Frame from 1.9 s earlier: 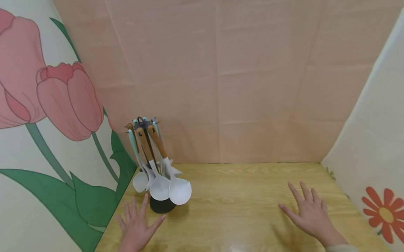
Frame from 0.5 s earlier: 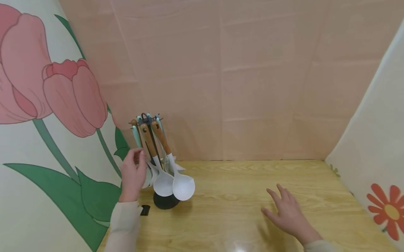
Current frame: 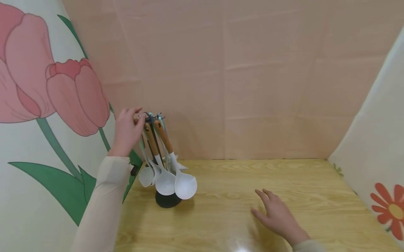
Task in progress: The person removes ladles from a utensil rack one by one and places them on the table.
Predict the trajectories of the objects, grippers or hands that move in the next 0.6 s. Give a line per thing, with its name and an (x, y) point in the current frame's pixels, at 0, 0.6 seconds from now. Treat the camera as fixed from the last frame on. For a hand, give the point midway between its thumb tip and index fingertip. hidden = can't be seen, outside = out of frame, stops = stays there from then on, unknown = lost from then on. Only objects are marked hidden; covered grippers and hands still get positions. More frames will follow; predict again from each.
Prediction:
right hand: (261, 200) (241, 207)

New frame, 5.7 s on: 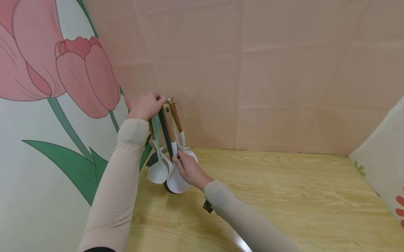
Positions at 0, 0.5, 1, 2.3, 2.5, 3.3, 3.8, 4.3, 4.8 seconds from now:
white ladle with wooden handle: (175, 152) (175, 152) (177, 153) (191, 166) (193, 168) (201, 176) (199, 179) (196, 181) (195, 180)
right hand: (181, 160) (181, 160) (182, 161) (196, 170) (197, 172) (206, 178) (204, 181) stops

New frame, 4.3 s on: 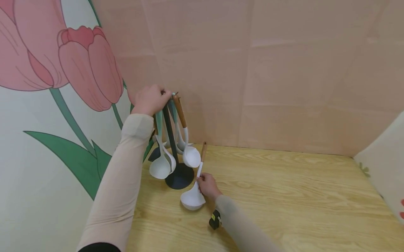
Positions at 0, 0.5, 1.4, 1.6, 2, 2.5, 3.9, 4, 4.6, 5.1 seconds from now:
right hand: (204, 179) (202, 178) (203, 177) (202, 178) (201, 178) (202, 179) (210, 173) (210, 170) (200, 159) (192, 154)

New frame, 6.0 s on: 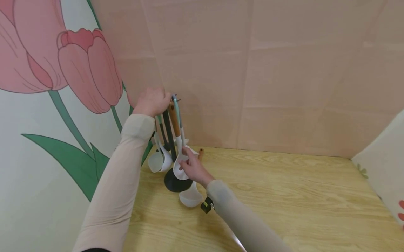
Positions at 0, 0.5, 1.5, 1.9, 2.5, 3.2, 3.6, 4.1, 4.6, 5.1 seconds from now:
white ladle with wooden handle: (179, 144) (177, 149) (180, 153) (180, 153) (182, 154) (182, 155) (184, 156) (187, 158) (191, 161) (197, 163)
right hand: (187, 154) (182, 159) (184, 161) (184, 161) (184, 162) (184, 163) (186, 164) (188, 166) (192, 168) (198, 170)

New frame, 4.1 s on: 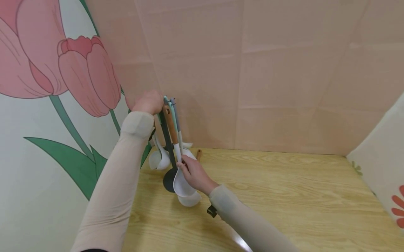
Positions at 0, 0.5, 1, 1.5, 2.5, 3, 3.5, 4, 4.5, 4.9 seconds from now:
white ladle with wooden handle: (179, 154) (184, 157) (190, 160) (197, 163) (208, 168) (211, 173) (213, 177) (213, 180) stops
right hand: (185, 165) (189, 167) (195, 170) (202, 171) (213, 174) (217, 178) (220, 182) (219, 184) stops

